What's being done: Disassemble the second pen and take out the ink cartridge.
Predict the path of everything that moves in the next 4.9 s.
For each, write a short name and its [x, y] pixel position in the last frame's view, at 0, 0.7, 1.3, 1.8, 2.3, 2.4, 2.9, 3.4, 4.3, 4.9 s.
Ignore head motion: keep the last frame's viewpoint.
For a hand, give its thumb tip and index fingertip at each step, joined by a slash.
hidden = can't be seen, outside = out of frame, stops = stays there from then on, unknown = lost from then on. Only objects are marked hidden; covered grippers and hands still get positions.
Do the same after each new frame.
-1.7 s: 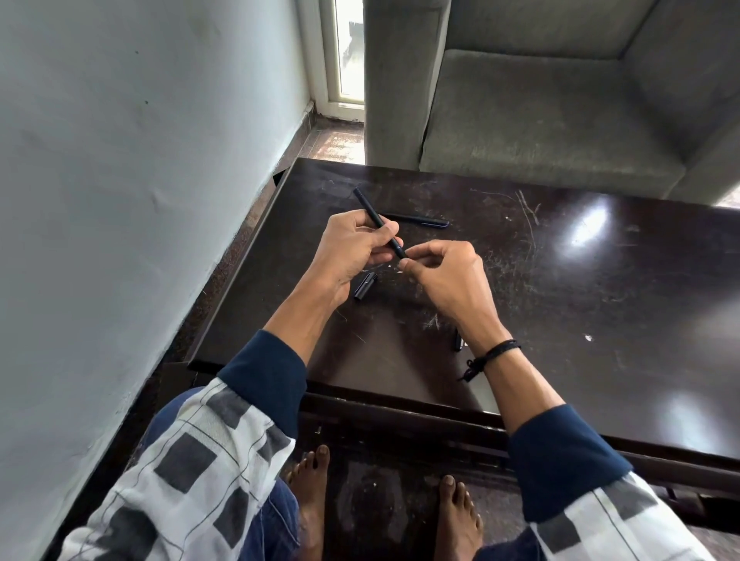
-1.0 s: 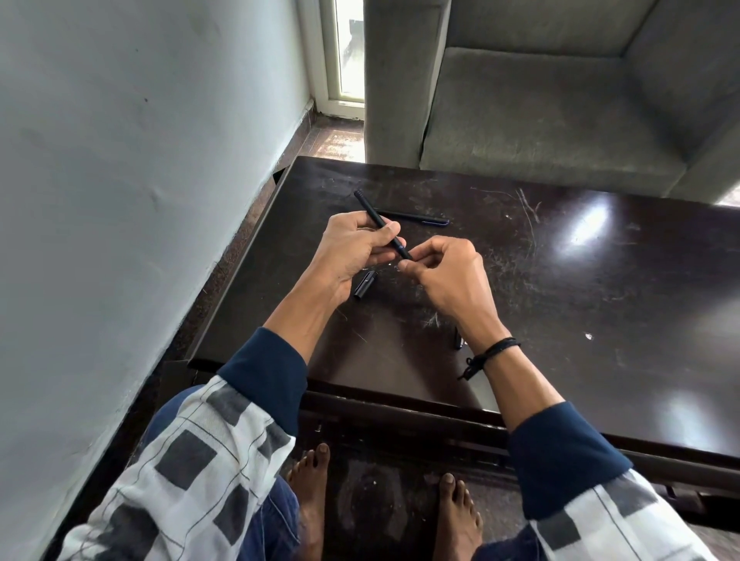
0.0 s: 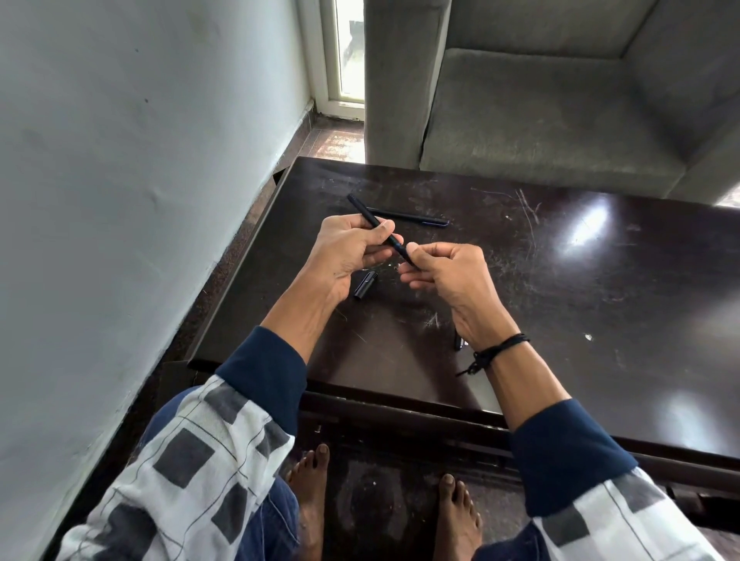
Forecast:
right hand: [408, 247]/[406, 258] [404, 254]/[409, 258] [411, 246]/[407, 260] [405, 249]/[404, 263] [406, 251]/[406, 264] [401, 244]/[403, 258] [406, 241]/[404, 256] [409, 247]/[404, 257] [401, 260]/[410, 254] [398, 277]/[408, 270]

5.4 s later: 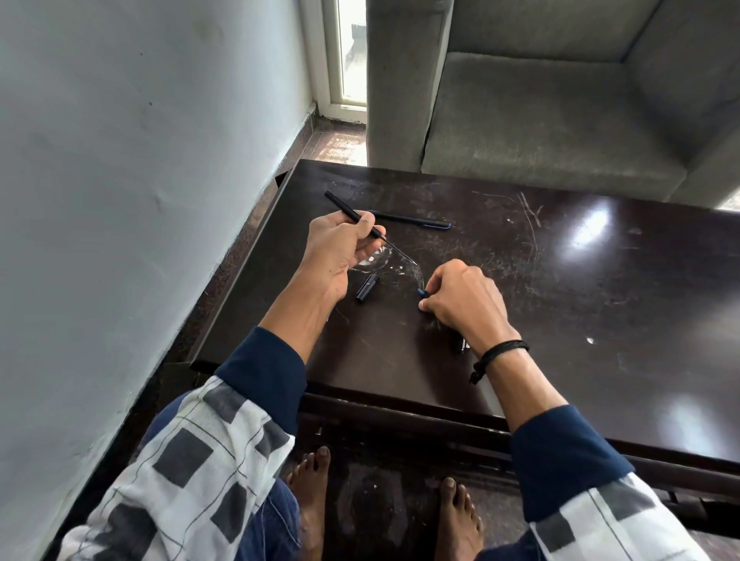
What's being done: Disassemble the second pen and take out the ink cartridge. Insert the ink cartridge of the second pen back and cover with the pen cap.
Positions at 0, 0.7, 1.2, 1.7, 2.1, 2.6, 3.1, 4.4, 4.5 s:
black pen barrel: [353, 215] [347, 213] [342, 214] [343, 206] [334, 201] [316, 193] [317, 194] [356, 210] [358, 213]
thin dark ink cartridge with white end: [399, 251] [398, 248] [442, 219] [486, 297] [471, 311] [453, 322] stops
thin blue ink cartridge: hidden hidden [318, 298] [318, 298] [318, 298] [318, 298] [319, 292] [381, 236] [383, 239]
left hand: [372, 221]/[375, 222] [369, 219]/[369, 221] [365, 217]/[365, 221] [364, 210]/[366, 212] [357, 205]/[358, 207] [337, 195]/[341, 195] [339, 197]/[341, 197] [375, 215]/[377, 217] [378, 218]/[379, 219]
right hand: [424, 302]/[429, 291] [427, 264]/[422, 258] [480, 246]/[469, 225] [491, 244]/[495, 258] [480, 253]/[484, 274] [347, 301]/[339, 294] [349, 303]/[340, 304] [408, 241]/[402, 237] [408, 244]/[402, 240]

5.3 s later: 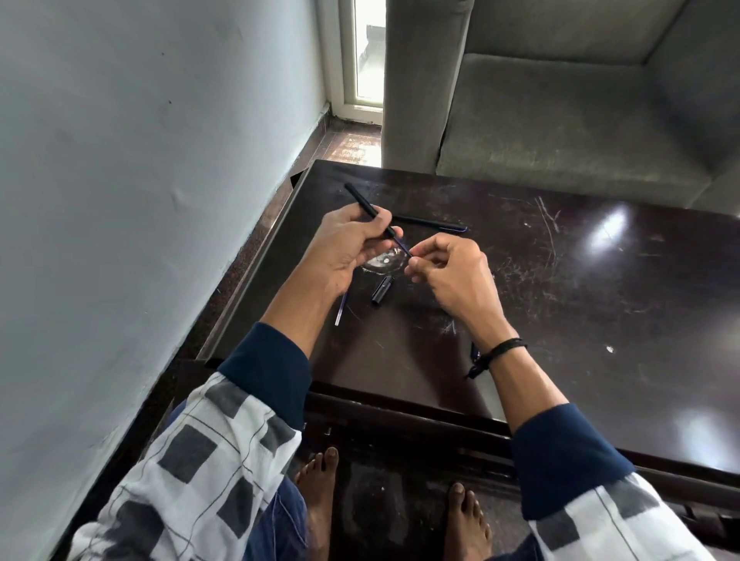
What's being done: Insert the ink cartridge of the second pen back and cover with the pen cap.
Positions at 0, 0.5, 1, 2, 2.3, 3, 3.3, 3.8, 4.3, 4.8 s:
black pen barrel: [370, 209] [383, 217] [384, 218] [375, 212] [379, 214] [388, 222] [392, 226] [388, 226] stops
black and blue pen tip section: [449, 306] [449, 306] [449, 306] [424, 274] [422, 270] [419, 260] stops
left hand: [391, 218]/[390, 218] [400, 227]/[402, 227] [400, 227]/[401, 228] [393, 219]/[394, 221] [395, 222]/[397, 222] [404, 229]/[405, 230] [408, 232]/[411, 234] [408, 231]/[407, 237] stops
right hand: [413, 261]/[413, 261] [412, 265]/[418, 263] [413, 269]/[418, 264] [425, 281]/[425, 274] [422, 278]/[422, 271] [417, 267]/[419, 262] [418, 261]/[422, 257] [415, 262]/[417, 253] stops

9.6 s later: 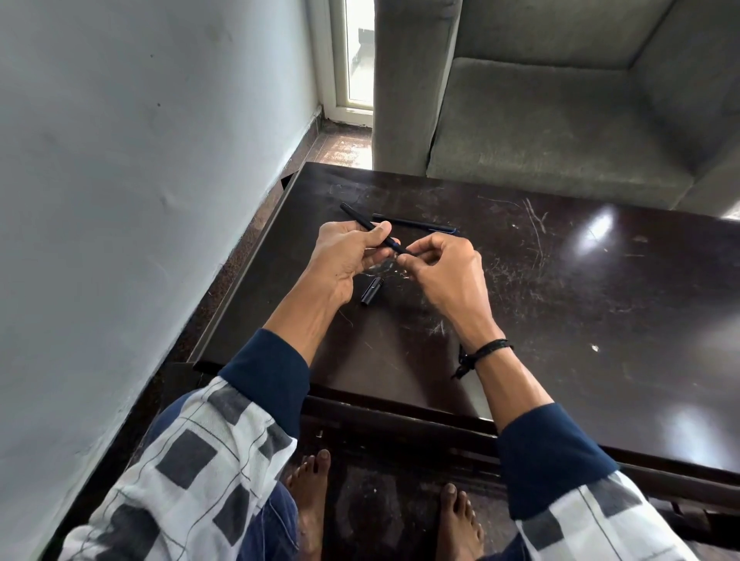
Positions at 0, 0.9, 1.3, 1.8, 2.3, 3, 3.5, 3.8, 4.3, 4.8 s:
right hand: [399, 254]/[406, 256] [406, 249]/[404, 264] [407, 246]/[401, 266] [399, 249]/[402, 258] [401, 251]/[404, 257] [395, 252]/[407, 253] [402, 246]/[404, 260] stops

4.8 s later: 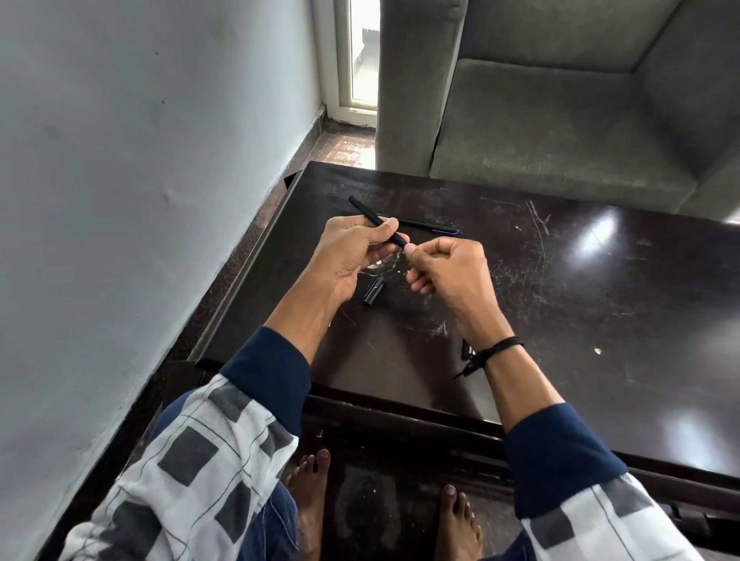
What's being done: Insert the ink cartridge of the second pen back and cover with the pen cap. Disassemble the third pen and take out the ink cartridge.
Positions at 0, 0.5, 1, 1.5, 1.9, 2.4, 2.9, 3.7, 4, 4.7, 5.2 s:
black pen barrel: [377, 220] [369, 216] [335, 205] [341, 208] [342, 209] [364, 218] [368, 223] [375, 227] [379, 221] [409, 229] [405, 227]
black and blue pen tip section: [405, 245] [403, 248] [376, 234] [384, 238] [386, 240] hidden hidden hidden hidden hidden hidden
black pen cap: [373, 291] [373, 291] [372, 294] [388, 299] [415, 266] [411, 257] [411, 256] [424, 248] [427, 244] [454, 235] [446, 232]
left hand: [395, 227]/[396, 233] [386, 222]/[389, 226] [355, 204]/[355, 207] [359, 212]/[363, 210] [362, 212]/[365, 211] [382, 224]/[385, 223] [390, 233]/[390, 232] [380, 219]/[357, 206] [372, 219]/[349, 205] [376, 241]/[380, 219] [377, 237]/[378, 222]
right hand: [407, 247]/[410, 262] [409, 237]/[401, 255] [383, 300]/[370, 280] [401, 300]/[396, 289] [425, 277]/[418, 265] [414, 264]/[415, 248] [415, 263]/[415, 246] [426, 257]/[426, 241] [428, 252]/[434, 240] [470, 243]/[471, 232] [458, 249]/[456, 234]

